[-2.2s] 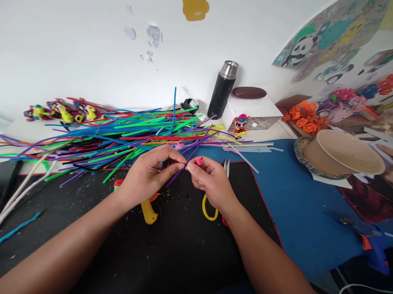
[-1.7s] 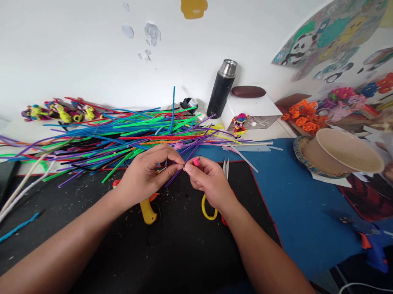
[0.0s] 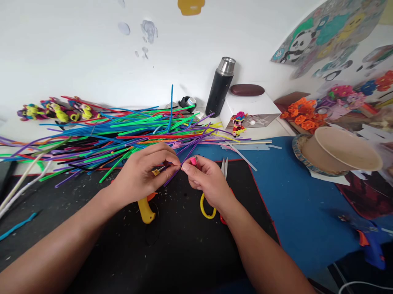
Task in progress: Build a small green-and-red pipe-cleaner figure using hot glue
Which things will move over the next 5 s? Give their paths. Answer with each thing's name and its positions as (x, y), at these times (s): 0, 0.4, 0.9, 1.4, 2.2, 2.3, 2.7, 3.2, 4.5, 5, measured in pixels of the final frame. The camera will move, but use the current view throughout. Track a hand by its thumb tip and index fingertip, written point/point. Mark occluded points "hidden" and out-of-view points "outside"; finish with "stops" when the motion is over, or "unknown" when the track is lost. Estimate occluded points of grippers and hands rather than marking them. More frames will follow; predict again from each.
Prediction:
small pink pipe-cleaner figure: (193, 162) (193, 162) (194, 162) (192, 161) (185, 170) (185, 170) (185, 172) stops
left hand: (176, 165)/(180, 169) (176, 166)/(181, 171) (177, 166)/(180, 170) (175, 158)/(170, 161) (179, 166)/(171, 167) (180, 168)/(172, 170) (181, 172)/(174, 176) (181, 176)/(177, 178) (179, 167)/(174, 170) (180, 168)/(175, 171)
right hand: (181, 163)/(187, 172) (181, 163)/(186, 171) (181, 162)/(187, 170) (182, 160)/(188, 171) (172, 172)/(189, 183) (173, 172)/(190, 184) (176, 175)/(190, 185) (176, 177)/(187, 186) (170, 176)/(187, 186) (174, 177)/(187, 188)

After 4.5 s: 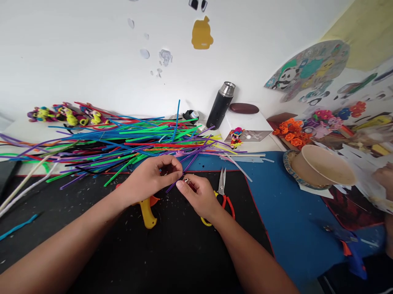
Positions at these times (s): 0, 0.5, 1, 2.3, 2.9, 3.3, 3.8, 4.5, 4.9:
small pink pipe-cleaner figure: (187, 180) (187, 181) (187, 179) (199, 169) (197, 171) (216, 160) (228, 157) (221, 159) (216, 160)
left hand: (185, 174)/(179, 177) (186, 175)/(180, 178) (186, 175)/(181, 179) (183, 172)/(180, 175) (185, 174)/(181, 178) (179, 165)/(171, 166) (178, 165)/(171, 167) (179, 167)/(173, 169) (181, 167)/(174, 170)
right hand: (175, 182)/(190, 192) (178, 184)/(189, 194) (179, 182)/(189, 192) (187, 169)/(189, 174) (186, 171)/(187, 176) (207, 157)/(206, 164) (219, 151)/(217, 159) (212, 154)/(210, 161) (206, 156)/(205, 164)

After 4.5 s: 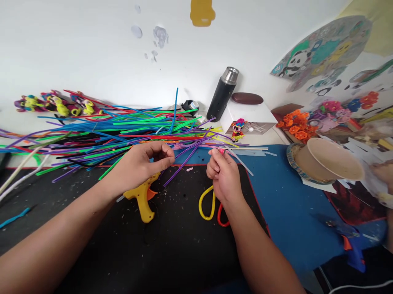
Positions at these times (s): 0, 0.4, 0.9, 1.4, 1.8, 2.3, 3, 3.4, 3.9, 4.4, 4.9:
small pink pipe-cleaner figure: (222, 152) (216, 153) (202, 160) (195, 165) stops
left hand: (176, 160)/(170, 162) (178, 161)/(171, 163) (180, 166)/(175, 168) (182, 169)/(177, 171) (183, 170)/(178, 172) (180, 167)/(176, 169) (183, 168)/(179, 170) (183, 168)/(177, 170) (183, 168)/(178, 171) (184, 170)/(179, 172) (179, 161)/(174, 165)
right hand: (211, 146)/(210, 155) (205, 148)/(204, 158) (189, 159)/(192, 165) (182, 167)/(185, 171) (183, 168)/(185, 173) stops

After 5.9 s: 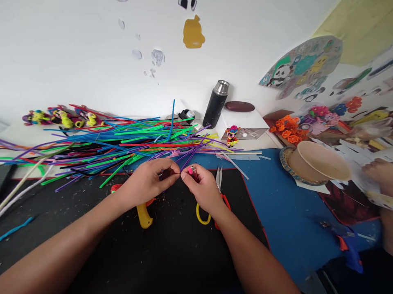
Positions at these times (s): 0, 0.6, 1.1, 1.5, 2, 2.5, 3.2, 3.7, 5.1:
left hand: (179, 174)/(178, 177) (180, 175)/(179, 177) (178, 174)/(179, 177) (178, 173)/(178, 176) (179, 171)/(176, 174) (180, 174)/(179, 175) (178, 173)/(180, 175) (178, 172)/(178, 174) (178, 165)/(175, 166)

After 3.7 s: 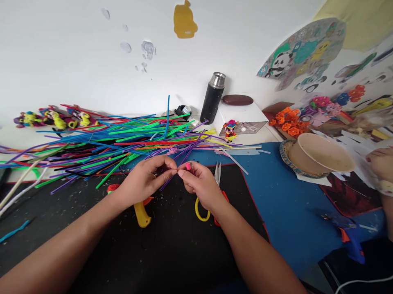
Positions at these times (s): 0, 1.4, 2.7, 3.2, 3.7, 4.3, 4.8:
left hand: (174, 170)/(175, 172) (173, 163)/(171, 164) (174, 172)/(174, 174) stops

